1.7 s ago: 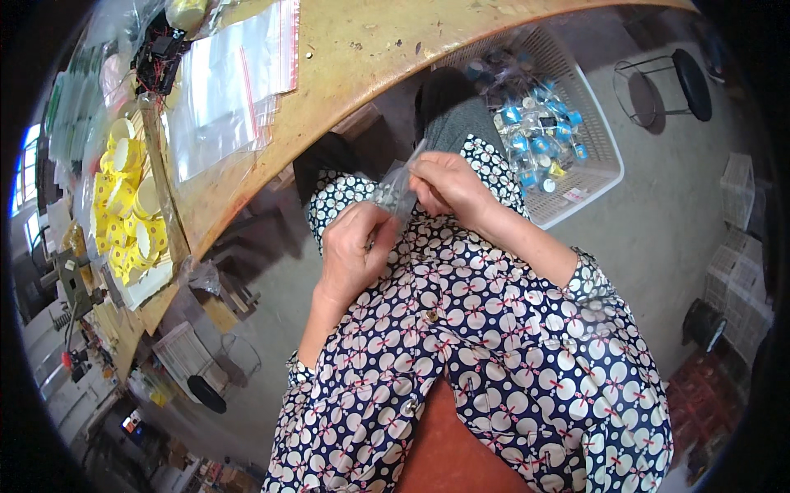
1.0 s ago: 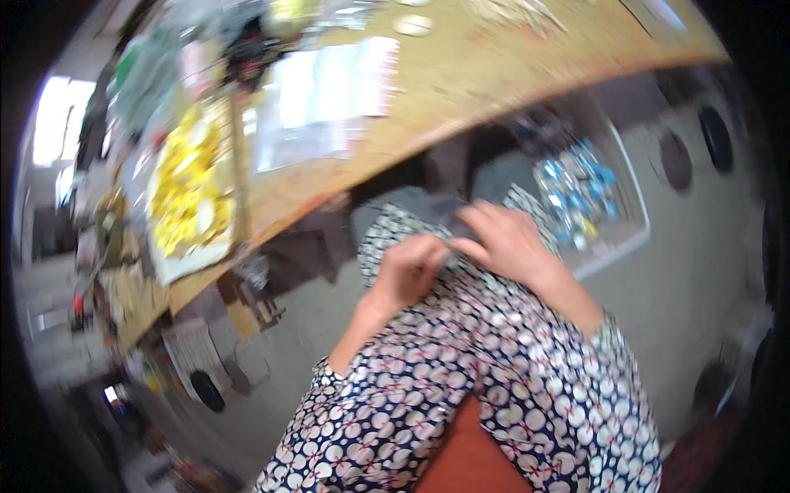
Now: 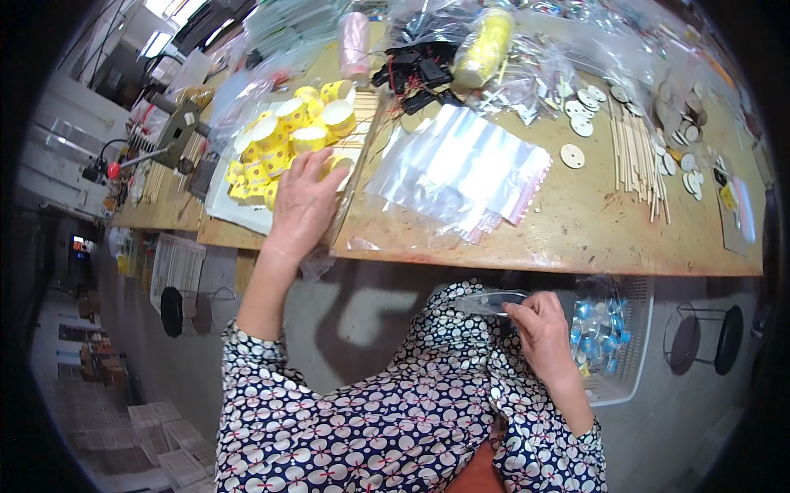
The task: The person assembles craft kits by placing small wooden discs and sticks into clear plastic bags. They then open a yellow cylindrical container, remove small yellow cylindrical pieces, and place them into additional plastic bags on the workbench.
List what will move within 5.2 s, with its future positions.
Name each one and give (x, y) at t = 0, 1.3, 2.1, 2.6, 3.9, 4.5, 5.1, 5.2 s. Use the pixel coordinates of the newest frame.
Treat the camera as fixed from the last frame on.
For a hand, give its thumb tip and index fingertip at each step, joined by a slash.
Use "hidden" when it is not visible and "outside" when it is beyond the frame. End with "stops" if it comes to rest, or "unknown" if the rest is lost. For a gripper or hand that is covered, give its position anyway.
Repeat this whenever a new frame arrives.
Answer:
clear zip bag: (489, 303) hidden (505, 308) (509, 305) (514, 302) (521, 301) (550, 288) (544, 293)
yellow paper cup: (341, 165) (508, 307) (517, 308) (518, 308) (523, 308) (529, 308) (541, 297) hidden
black battery holder with wires: hidden hidden (417, 96) (321, 59) hidden (536, 301) (550, 291) (550, 282)
small pale yellow strip: hidden hidden hidden hidden hidden (520, 73) (559, 271) (552, 296)
left hand: (329, 191)/(344, 171) (490, 324)/(494, 318) (410, 104)/(404, 95) (344, 59)/(349, 58) (528, 255)/(531, 245) (521, 69)/(520, 72) (543, 275)/(539, 267) (525, 293)/(526, 290)
right hand: (519, 321)/(511, 308) (489, 344)/(486, 315) (517, 335)/(515, 328) (520, 329)/(522, 324) (529, 326)/(531, 311) (539, 327)/(543, 318) (551, 314)/(560, 306) (540, 319)/(548, 309)

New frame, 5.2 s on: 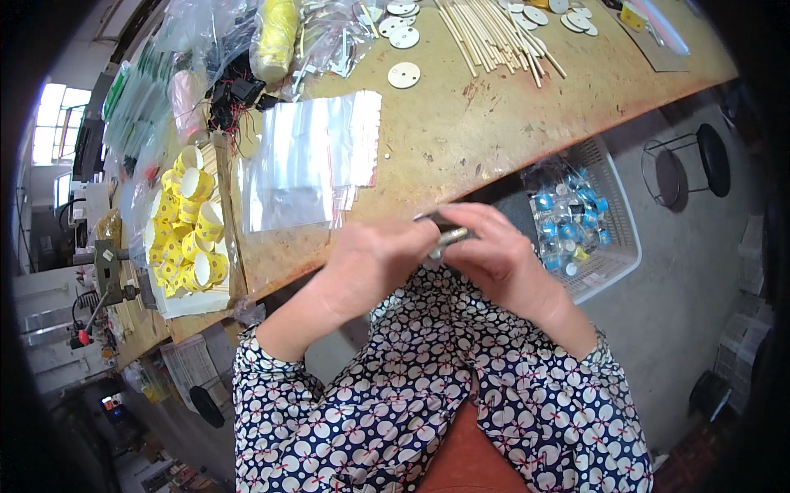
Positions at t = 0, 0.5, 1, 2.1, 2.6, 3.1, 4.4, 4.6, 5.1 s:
clear zip bag: (442, 237) (437, 232) (477, 229) (485, 218) (465, 227) (491, 232) (525, 209) (502, 212) (438, 244)
black battery holder with wires: (442, 222) (457, 228) (476, 243) hidden (462, 250) hidden (512, 236) (486, 249) hidden
small pale yellow strip: (453, 234) (443, 236) hidden (492, 222) (471, 228) hidden hidden hidden hidden
wooden disc with two holes: (404, 74) (401, 76) (489, 211) hidden hidden hidden hidden hidden hidden
wooden stick: hidden hidden hidden (419, 40) (461, 221) hidden hidden hidden hidden
left hand: (422, 247)/(420, 244) (402, 87)/(388, 62) (477, 211)/(480, 197) (412, 61)/(392, 60) (430, 226)/(430, 219) (484, 257)/(493, 236) (519, 183)/(538, 162) (490, 200)/(497, 158) (414, 215)/(448, 218)
right hand: (454, 264)/(452, 252) (465, 255)/(467, 246) (499, 234)/(499, 226) (510, 241)/(513, 233) (494, 241)/(495, 230) (507, 245)/(506, 233) (544, 217)/(549, 205) (529, 221)/(533, 211) (470, 242)/(464, 228)

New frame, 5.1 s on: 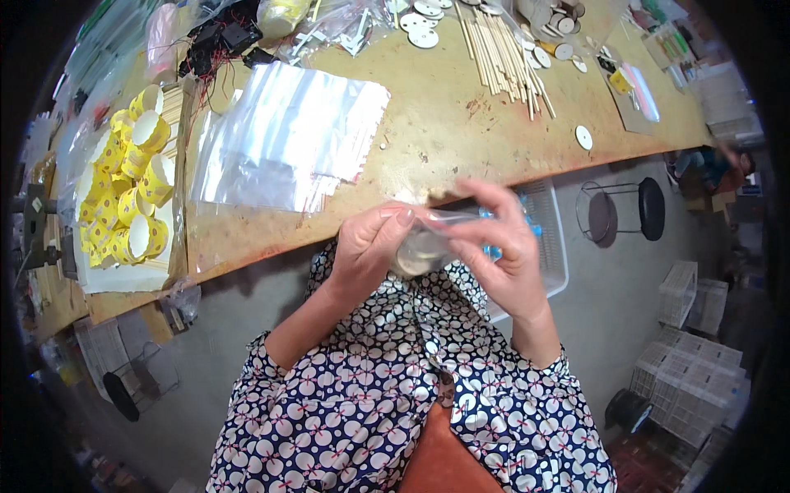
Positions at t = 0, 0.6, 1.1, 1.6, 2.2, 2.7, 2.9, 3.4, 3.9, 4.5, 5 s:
clear zip bag: (422, 244) (411, 243) (435, 263) hidden hidden hidden hidden hidden hidden hidden hidden
clear zip bag: hidden hidden (261, 190) (264, 191) (191, 168) (341, 211) (355, 211) (377, 212) (358, 231) (333, 301) (342, 261)
yellow paper cup: (147, 235) (147, 235) (147, 235) (147, 235) (147, 235) (147, 235) (147, 235) (147, 235) (147, 235) (139, 236) (332, 282)
left hand: (404, 211)/(432, 220) (380, 226)/(393, 210) (404, 258)/(405, 255) (280, 172)/(257, 175) (203, 174)/(208, 182) (312, 220)/(301, 228) (331, 230)/(324, 229) (346, 228)/(349, 225) (365, 284)/(350, 283) (151, 253)/(149, 244) (320, 312)/(326, 306)
right hand: (454, 246)/(453, 232) (469, 219)/(465, 214) (466, 241)/(462, 237) (568, 229)/(570, 215) (309, 212)/(304, 163) (364, 217)/(359, 225) (364, 228)/(364, 236) (371, 234)/(375, 249) (386, 288)/(382, 250) (383, 298)/(363, 289) (366, 301)/(364, 291)

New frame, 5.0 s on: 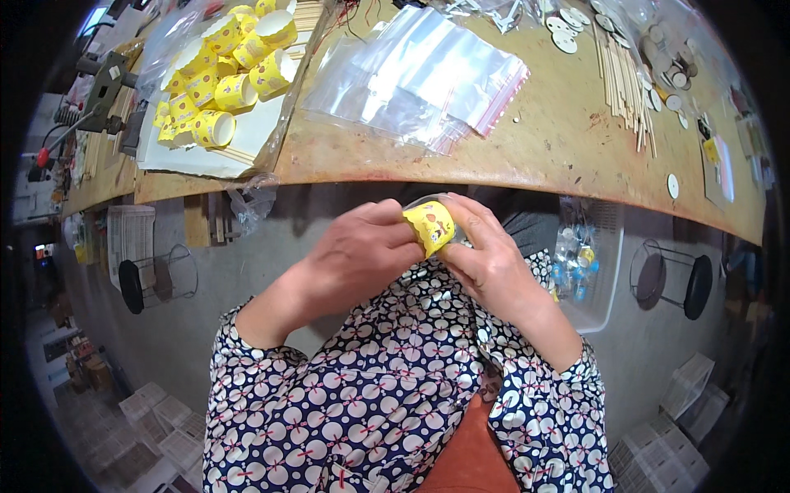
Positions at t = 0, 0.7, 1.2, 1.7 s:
clear zip bag: (442, 212) (463, 222) stops
yellow paper cup: (430, 227) (454, 213) (446, 223) (455, 234)
left hand: (405, 254)/(413, 249) (445, 245)/(441, 230) (420, 267)/(431, 258) (426, 262)/(437, 252)
right hand: (450, 259)/(452, 249) (465, 248)/(471, 242) (446, 273)/(444, 252) (466, 261)/(472, 255)

